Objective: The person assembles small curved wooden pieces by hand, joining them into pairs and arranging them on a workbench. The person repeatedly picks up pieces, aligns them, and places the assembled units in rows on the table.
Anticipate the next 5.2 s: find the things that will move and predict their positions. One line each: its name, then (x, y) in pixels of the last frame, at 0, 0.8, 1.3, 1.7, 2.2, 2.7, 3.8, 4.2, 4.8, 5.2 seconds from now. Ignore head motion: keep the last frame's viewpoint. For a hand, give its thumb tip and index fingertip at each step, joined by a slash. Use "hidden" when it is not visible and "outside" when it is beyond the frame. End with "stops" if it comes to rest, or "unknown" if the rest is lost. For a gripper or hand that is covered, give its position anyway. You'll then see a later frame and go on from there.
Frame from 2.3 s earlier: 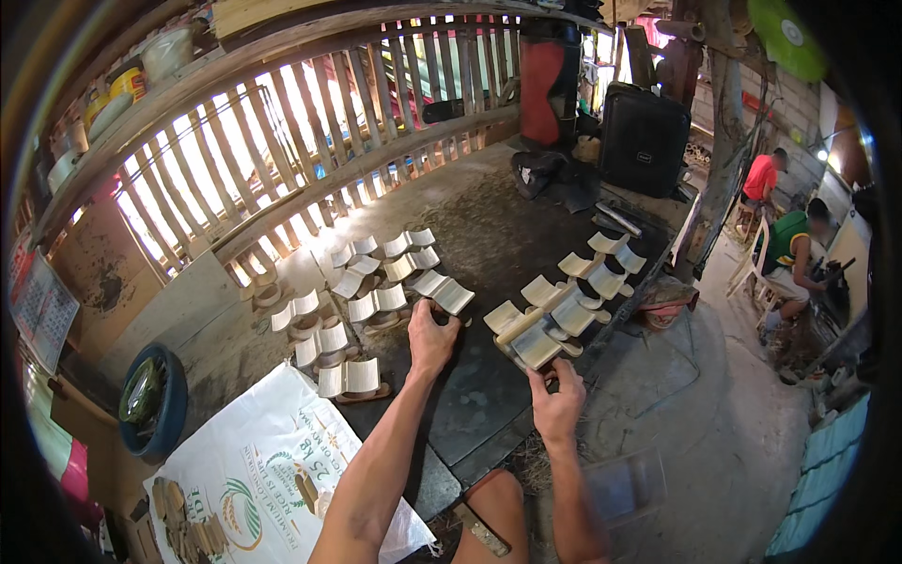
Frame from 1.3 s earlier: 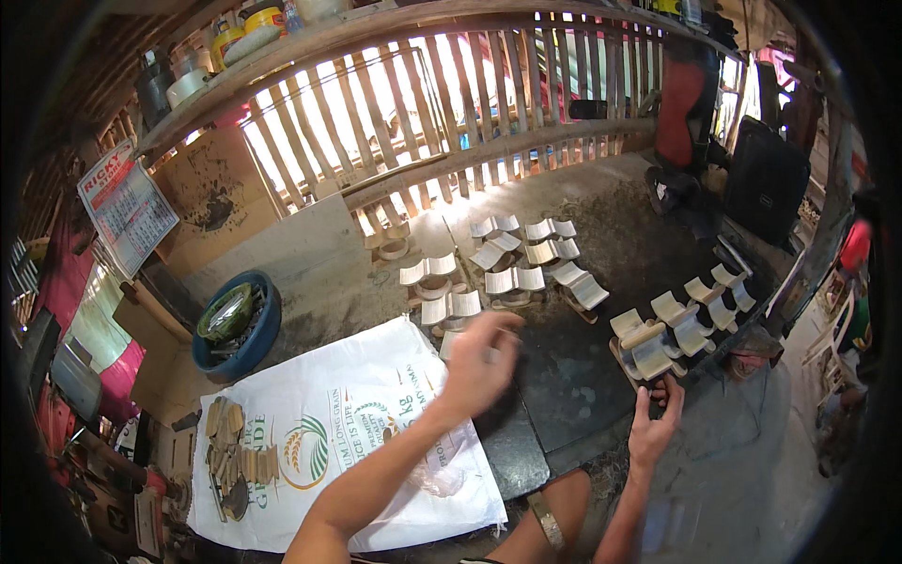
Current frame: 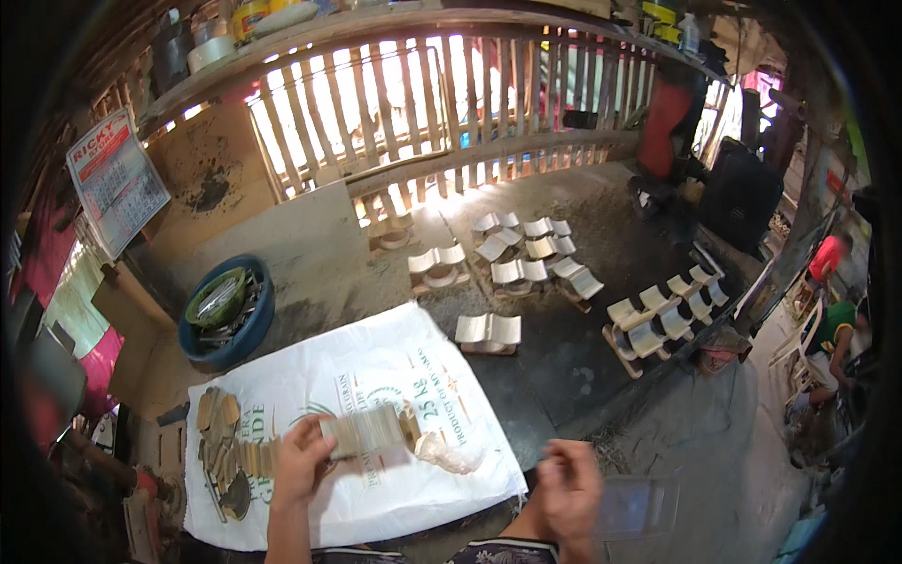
pale curved bamboo holder: (364, 433) (387, 492) (389, 496) (387, 497) (386, 497) (385, 498) (384, 495) (385, 494) (307, 317) (302, 296)
left hand: (332, 438)/(332, 417) (367, 499)/(371, 486) (370, 501)/(375, 496) (369, 501)/(374, 497) (369, 502)/(372, 500) (367, 502)/(372, 500) (334, 503)/(338, 482) (360, 517)/(350, 488) (302, 343)/(301, 336) (305, 307)/(296, 307)
right hand: (544, 465)/(552, 447) (380, 493)/(387, 475) (380, 494)/(391, 480) unknown

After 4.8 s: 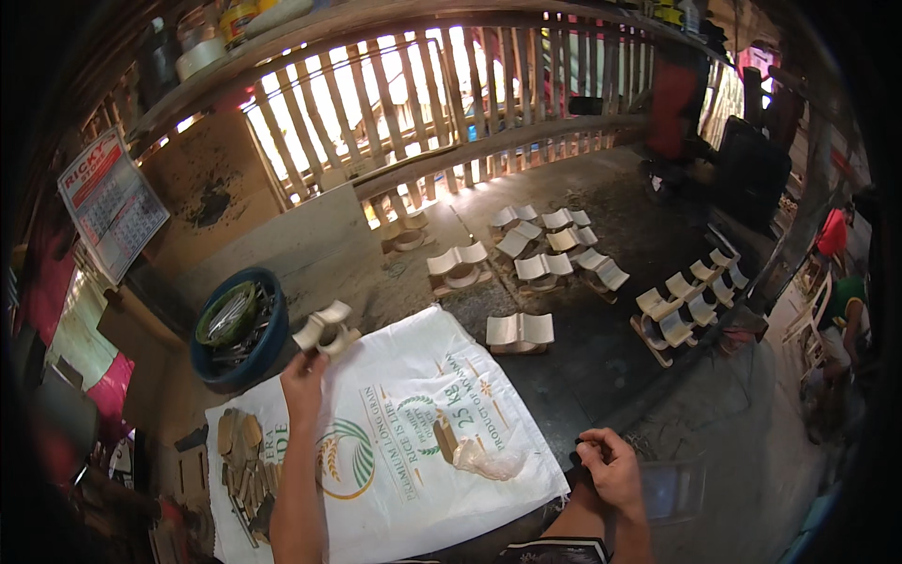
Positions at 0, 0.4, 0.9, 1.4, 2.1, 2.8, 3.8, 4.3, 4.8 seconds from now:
pale curved bamboo holder: (324, 329) (315, 306) (314, 309) (321, 307) stops
two-tone curved bamboo holder: (571, 240) (571, 240) (571, 240) (571, 240) (571, 240) (566, 222) (403, 516) (405, 514) (413, 515)
left hand: (322, 357)/(319, 349) (320, 317)/(310, 318) (327, 332)/(311, 329) (344, 333)/(334, 318) (551, 256)/(550, 218) (561, 233)/(562, 201) (396, 537)/(384, 493) (378, 518)/(366, 490) (404, 520)/(409, 512)
right hand: (579, 448)/(581, 439) (586, 448)/(589, 440) (580, 441)/(583, 435) (575, 438)/(578, 432) (574, 447)/(576, 443) (577, 445)/(579, 442) (553, 459)/(555, 448) (420, 509)/(426, 489) (419, 513)/(423, 498)

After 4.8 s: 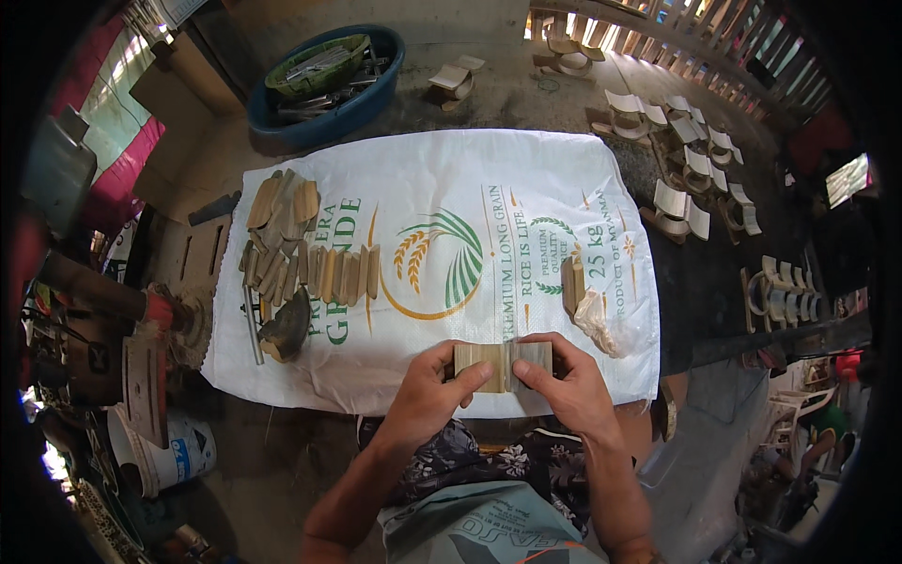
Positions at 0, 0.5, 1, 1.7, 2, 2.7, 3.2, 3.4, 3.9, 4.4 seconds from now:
two-tone curved bamboo holder: (503, 367) (502, 361) (503, 334) (505, 263) (511, 96) (513, 100) stops
tan curved bamboo holder: (572, 55) (572, 55) (572, 55) (572, 55) (572, 55) (573, 58) (584, 22) (569, 86) (488, 344) (474, 322)
small plastic glue bag: (600, 323) (600, 323) (600, 323) (600, 323) (600, 323) (600, 323) (600, 323) (600, 323) (586, 310) (625, 323)
left hand: (486, 369)/(489, 359) (470, 367)/(455, 327) (481, 360)/(484, 321) (490, 304)/(487, 291) (498, 119)/(499, 111) (556, 72)/(560, 36) (563, 32)/outside (535, 118)/(539, 51) (469, 365)/(450, 306) (449, 319)/(443, 312)
right hand: (516, 366)/(516, 346) (529, 364)/(534, 340) (580, 383)/(580, 368) (570, 365)/(576, 357) (563, 359)/(569, 358) (556, 378)/(567, 374) (563, 372)/(570, 373) (560, 364)/(565, 367) (577, 335)/(585, 309) (635, 327)/(628, 304)

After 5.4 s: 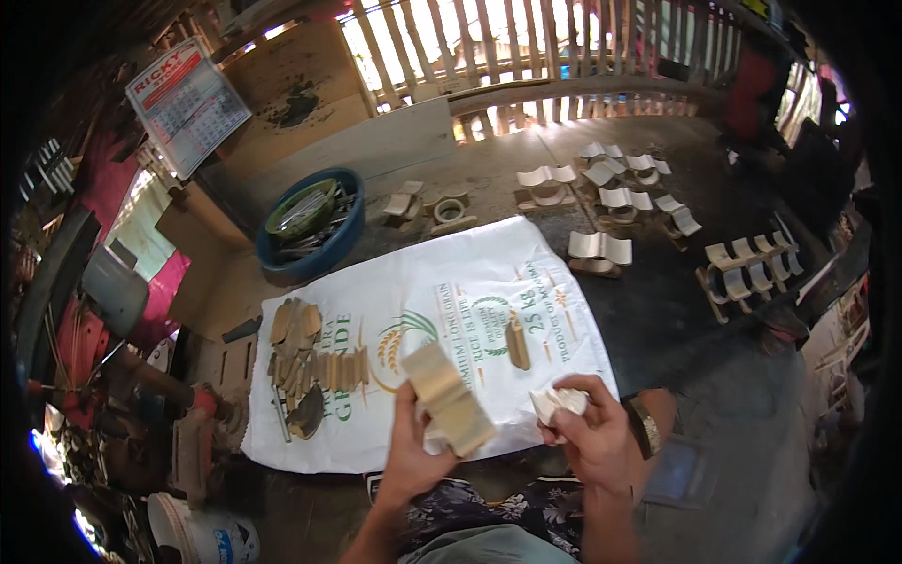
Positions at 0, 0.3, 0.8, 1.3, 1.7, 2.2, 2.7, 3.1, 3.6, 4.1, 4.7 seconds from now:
tan curved bamboo holder: (448, 399) (482, 409) (487, 406) (488, 409) (487, 411) (486, 415) (483, 421) (476, 413) stops
small plastic glue bag: (558, 405) (550, 439) (528, 447) (524, 450) (527, 447) (546, 435) (567, 421) (529, 466) (523, 456) (529, 457) (556, 436)
left hand: (472, 442)/(417, 367) (491, 451)/(443, 381) (496, 447)/(452, 380) (493, 449)/(453, 380) (493, 449)/(451, 382) (494, 450)/(449, 385) (489, 454)/(445, 389) (479, 440)/(443, 380) stops
right hand: (562, 406)/(557, 389) (534, 447)/(538, 418) (507, 453)/(515, 429) (505, 453)/(512, 434) (509, 450)/(516, 432) (523, 437)/(536, 419) (547, 416)/(559, 402) (500, 467)/(511, 443) (494, 457)/(505, 440) (499, 459)/(509, 440) (530, 432)/(538, 419)

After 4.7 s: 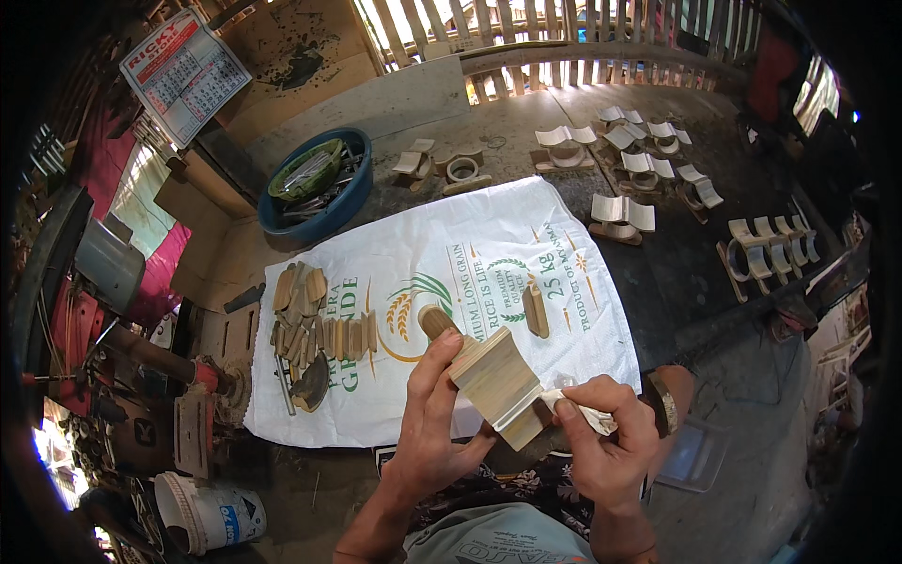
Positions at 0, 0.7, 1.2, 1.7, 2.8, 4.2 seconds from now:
tan curved bamboo holder: (502, 389) (499, 391) (418, 360) (426, 359) (519, 371) (500, 328)
small plastic glue bag: (581, 412) (581, 407) (651, 320) (642, 329) stops
short rounded bamboo stick: (540, 309) (540, 309) (540, 309) (540, 301) (560, 373) (510, 307)
left hand: (497, 417)/(464, 354) (494, 418)/(462, 356) (429, 395)/(410, 347) (430, 389)/(425, 366) (477, 401)/(489, 361) (476, 363)/(472, 338)
right hand: (555, 407)/(565, 394) (556, 400)/(565, 389) (604, 334)/(611, 325) (548, 310)/(560, 309) (566, 392)/(564, 353) (620, 334)/(610, 312)

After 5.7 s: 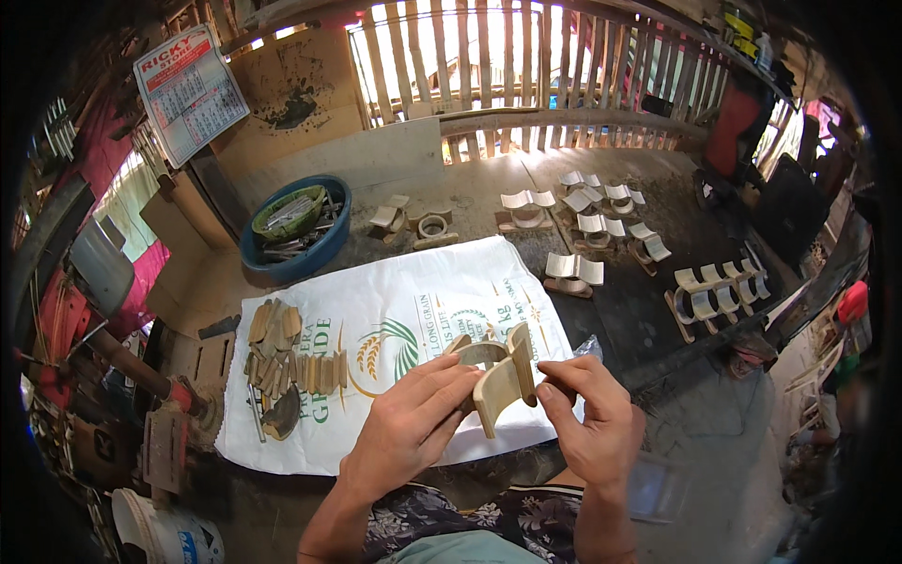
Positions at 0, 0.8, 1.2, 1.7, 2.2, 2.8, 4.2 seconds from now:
tan curved bamboo holder: (496, 375) (493, 376) (497, 379) (466, 357) (466, 346) (460, 345) (405, 400)
short rounded bamboo stick: (524, 375) (524, 375) (520, 366) (465, 318) (463, 323) (457, 322) hidden
left hand: (459, 411)/(478, 375) (463, 416)/(479, 380) (461, 411)/(472, 371) (431, 367)/(449, 358) (460, 390)/(462, 367) (465, 392)/(463, 369) (421, 431)/(416, 420)
right hand: (540, 390)/(543, 365) (524, 388)/(528, 370) (539, 382)/(549, 354) (559, 376)/(562, 363) (496, 378)/(505, 331) (471, 382)/(487, 325) (616, 487)/(618, 461)

